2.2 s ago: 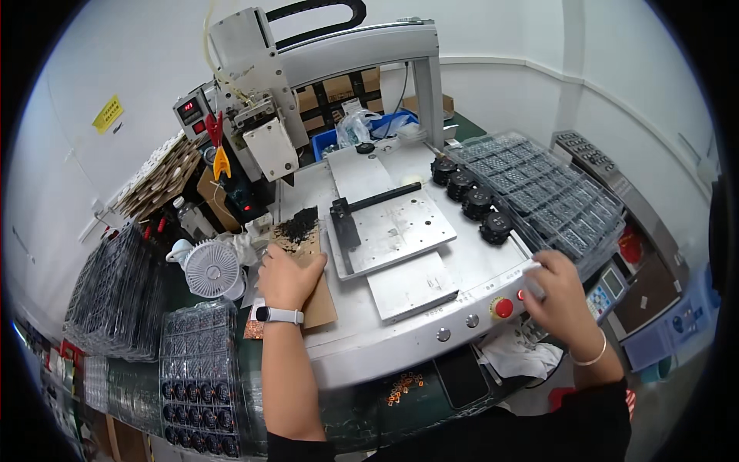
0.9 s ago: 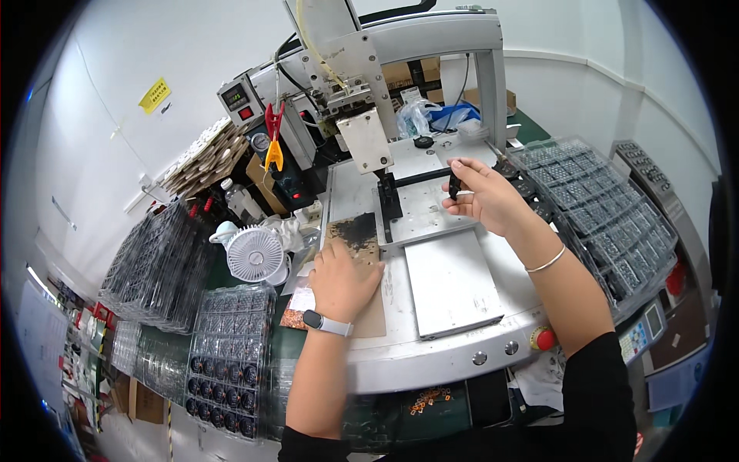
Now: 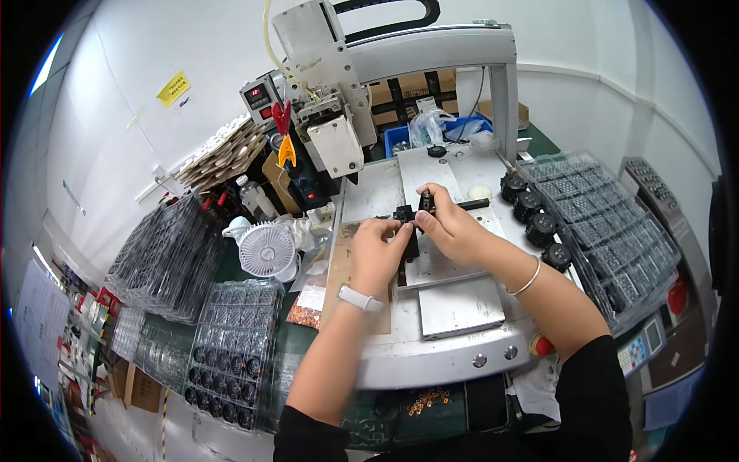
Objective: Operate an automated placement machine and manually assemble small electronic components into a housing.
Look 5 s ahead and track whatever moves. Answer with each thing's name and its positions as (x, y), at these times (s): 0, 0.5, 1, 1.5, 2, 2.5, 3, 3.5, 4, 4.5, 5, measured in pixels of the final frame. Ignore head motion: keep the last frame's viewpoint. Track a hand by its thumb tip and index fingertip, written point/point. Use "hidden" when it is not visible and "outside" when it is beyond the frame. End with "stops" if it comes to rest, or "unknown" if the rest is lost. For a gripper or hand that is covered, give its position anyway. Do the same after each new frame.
round black watch housing: (403, 216) (402, 214) (331, 186) (251, 283) (191, 318) (179, 316) (182, 317) (287, 288) (342, 389) (372, 428) (377, 418)
round black watch housing: (426, 204) (425, 208) (420, 193) (412, 201) (405, 210) (397, 218) (397, 221) (399, 206) stops
left hand: (406, 225)/(395, 225) (408, 222)/(402, 228) (353, 180)/(359, 181) (365, 268)/(352, 266) (358, 280)/(344, 281) (339, 276)/(331, 274) (376, 307)/(341, 248) (296, 277)/(325, 241) (359, 401)/(345, 373) (389, 429)/(382, 423) (401, 420)/(388, 409)
right hand: (419, 212)/(423, 189) (415, 218)/(425, 195) (411, 197)/(414, 189) (404, 213)/(407, 203) (409, 221)/(409, 206) (408, 204)/(411, 207) (416, 219)/(410, 218) (567, 365)/(573, 333) (553, 372)/(556, 353) (522, 376)/(525, 365) (554, 261)/(565, 234)

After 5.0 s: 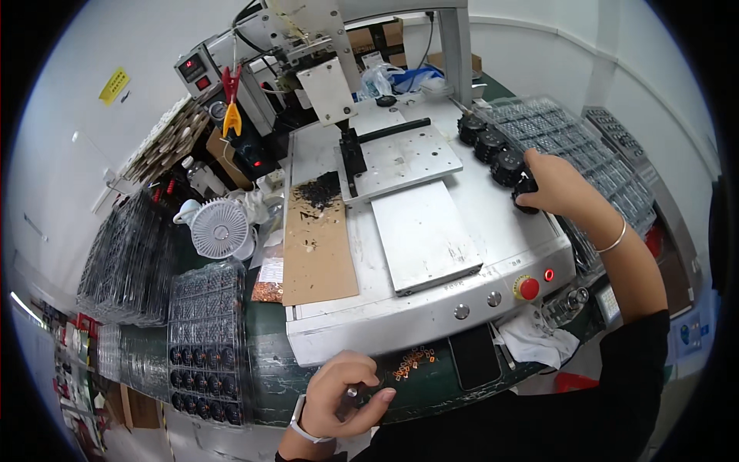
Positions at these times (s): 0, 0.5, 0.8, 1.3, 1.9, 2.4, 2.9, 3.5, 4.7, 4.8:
round black watch housing: (359, 395) (299, 189) (323, 184) (337, 177) (301, 190) (304, 194) (305, 199) (307, 196) (296, 204) (297, 204)
round black watch housing: (350, 140) (350, 140) (350, 140) (349, 171) (299, 186) (299, 192) (300, 197) (306, 192) (310, 205) (311, 206)
round black watch housing: (525, 194) (427, 136) (374, 134) (355, 133) (329, 131) hidden hidden hidden (349, 142) (349, 142)
round black watch housing: hidden hidden hidden hidden hidden hidden (510, 162) (510, 162) (510, 162) (527, 196)
left hand: (389, 389)/(372, 379) (323, 178)/(304, 170) (359, 182)/(334, 172) (377, 184)/(353, 166) (341, 172)/(302, 156) (346, 179)/(305, 161) (354, 185)/(309, 162) (349, 183)/(312, 164) (313, 186)/(304, 185) (315, 186)/(306, 186)
right hand: (526, 198)/(534, 170) (430, 136)/(428, 142) (361, 141)/(374, 144) (350, 153)/(366, 146) (334, 141)/(343, 138) (359, 175)/(364, 166) (360, 177)/(361, 161) (330, 160)/(354, 130) (514, 202)/(530, 172) (522, 198)/(533, 167)

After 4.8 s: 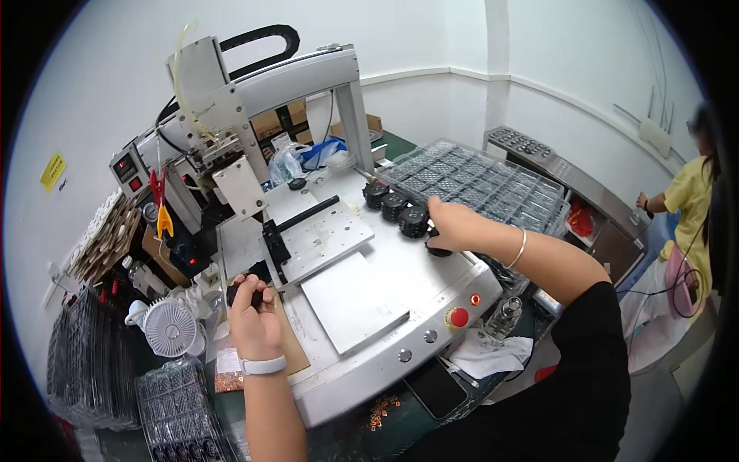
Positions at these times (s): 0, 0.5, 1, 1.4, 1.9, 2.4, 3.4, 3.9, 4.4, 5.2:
round black watch housing: (238, 296) (255, 289) (256, 288) (261, 277) (268, 269) (243, 283) (248, 291) (240, 289) stops
round black watch housing: (251, 296) (262, 284) (261, 283) (269, 274) (275, 266) (251, 281) (254, 286) (246, 284) stops
round black watch housing: (271, 231) (271, 231) (271, 231) (271, 231) (259, 248) (247, 265) (262, 280) (252, 279) stops
round black watch housing: (436, 240) (336, 211) (312, 216) (291, 227) hidden hidden hidden hidden (266, 232) (266, 232)
left hand: (249, 278)/(242, 278) (280, 277)/(260, 267) (278, 273)/(264, 269) (284, 267)/(263, 261) (297, 264)/(276, 254) (281, 263)/(240, 257) (276, 276)/(241, 263) (272, 274)/(239, 264) (261, 270)/(235, 257) (267, 274)/(248, 263)
right hand: (434, 242)/(438, 212) (330, 194)/(320, 201) (302, 224)/(303, 223) (281, 243)/(295, 236) (280, 252)/(291, 245) (244, 269)/(264, 262) (286, 245)/(289, 247) (285, 250)/(291, 252) (266, 240)/(273, 199) (431, 257)/(452, 233)

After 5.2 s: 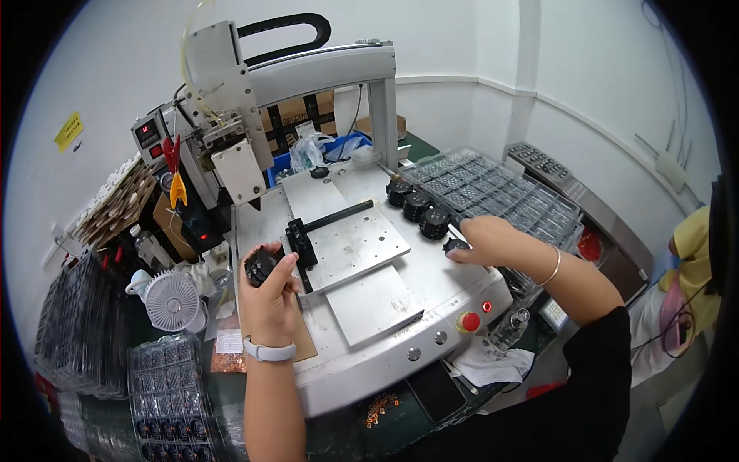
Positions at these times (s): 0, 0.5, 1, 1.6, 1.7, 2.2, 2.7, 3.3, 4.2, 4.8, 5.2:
round black watch housing: (256, 271) (274, 271) (269, 274) (270, 272) (272, 269) (282, 251) (260, 256) (253, 267) (243, 269) (238, 270) (247, 269)
round black watch housing: (263, 267) (283, 268) (276, 271) (276, 268) (278, 265) (289, 249) (265, 252) (259, 262) (249, 265) (244, 266) (253, 265)
round black watch housing: (270, 262) (291, 264) (283, 268) (282, 264) (284, 261) (297, 246) (273, 247) (267, 257) (255, 260) (251, 262) (260, 260)
round black watch housing: (297, 231) (297, 231) (297, 231) (297, 231) (297, 231) (283, 243) (247, 252) (235, 268) (243, 263) stops
round black watch housing: (456, 247) (409, 233) (347, 205) (342, 220) (336, 227) hidden hidden hidden hidden hidden (281, 241)
left hand: (287, 259)/(268, 245) (317, 266)/(283, 243) (307, 266)/(274, 247) (300, 264)/(277, 250) (301, 258)/(273, 245) (319, 251)/(289, 233) (306, 246)/(269, 229) (296, 254)/(254, 232) (284, 256)/(247, 239) (278, 257)/(242, 241) (283, 256)/(251, 237)
right hand: (450, 261)/(473, 239) (419, 242)/(412, 230) (352, 190)/(338, 205) (339, 204)/(340, 210) (330, 216)/(332, 217) (305, 246)/(312, 236) (285, 231)/(289, 217) (306, 225)/(311, 219) (310, 233)/(316, 242) (281, 262)/(294, 220) (489, 312)/(494, 278)

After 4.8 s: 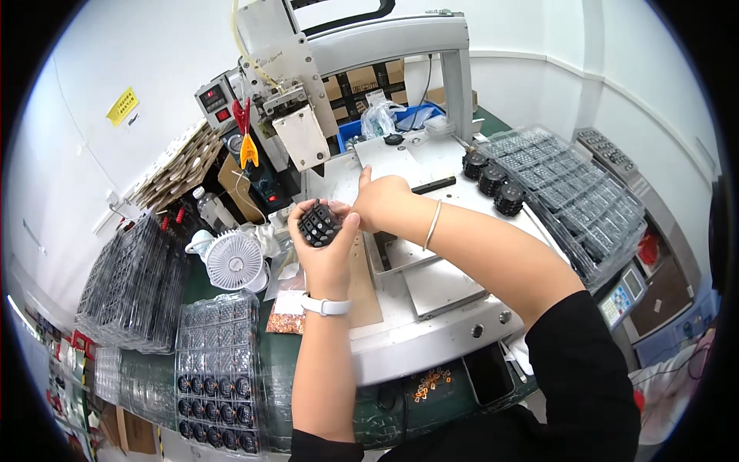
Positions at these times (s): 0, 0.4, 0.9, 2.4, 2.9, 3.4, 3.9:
round black watch housing: (309, 230) (319, 230) (360, 240) (328, 236) (338, 222) (336, 219) (331, 228)
round black watch housing: (316, 226) (326, 226) (368, 236) (334, 231) (345, 217) (342, 218) (337, 223)
round black watch housing: (323, 223) (333, 221) (376, 234) (340, 225) (352, 214) (347, 217) (343, 219)
round black watch housing: (330, 218) (338, 218) (383, 231) (346, 221) (358, 211) (355, 215) (348, 215)
round black watch housing: hidden (367, 200) (367, 200) (367, 200) (373, 200) (362, 205) (346, 212)
left hand: (353, 219)/(316, 201) (359, 219)/(325, 198) (412, 244)/(377, 206) (354, 221)/(341, 208) (376, 216)/(341, 197) (369, 222)/(345, 200) (375, 221)/(338, 199)
right hand: (352, 226)/(368, 185) (551, 299)/(559, 264) (534, 278)/(541, 254) (402, 190)/(394, 185) (374, 208)/(380, 189) (362, 203)/(360, 200) (339, 194)/(359, 200)

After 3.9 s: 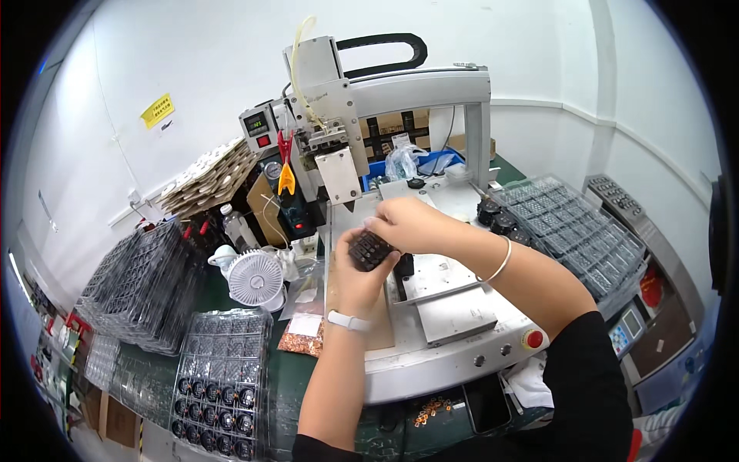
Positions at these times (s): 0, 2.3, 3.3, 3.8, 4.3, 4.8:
round black watch housing: (359, 255) hidden hidden (394, 428) (398, 437) (410, 434)
round black watch housing: (365, 252) hidden hidden (400, 429) (405, 435) (416, 432)
round black watch housing: (371, 248) hidden hidden (407, 430) (412, 432) (422, 429)
round black watch housing: (376, 245) hidden hidden (414, 431) (419, 430) (427, 426)
round black watch housing: (382, 240) hidden hidden (428, 429) (425, 426) (432, 422)
left hand: (400, 253)/(368, 230) (397, 375)/(366, 357) (407, 425)/(388, 383) (422, 444)/(402, 403) (430, 447)/(410, 411) (439, 441)/(417, 405)

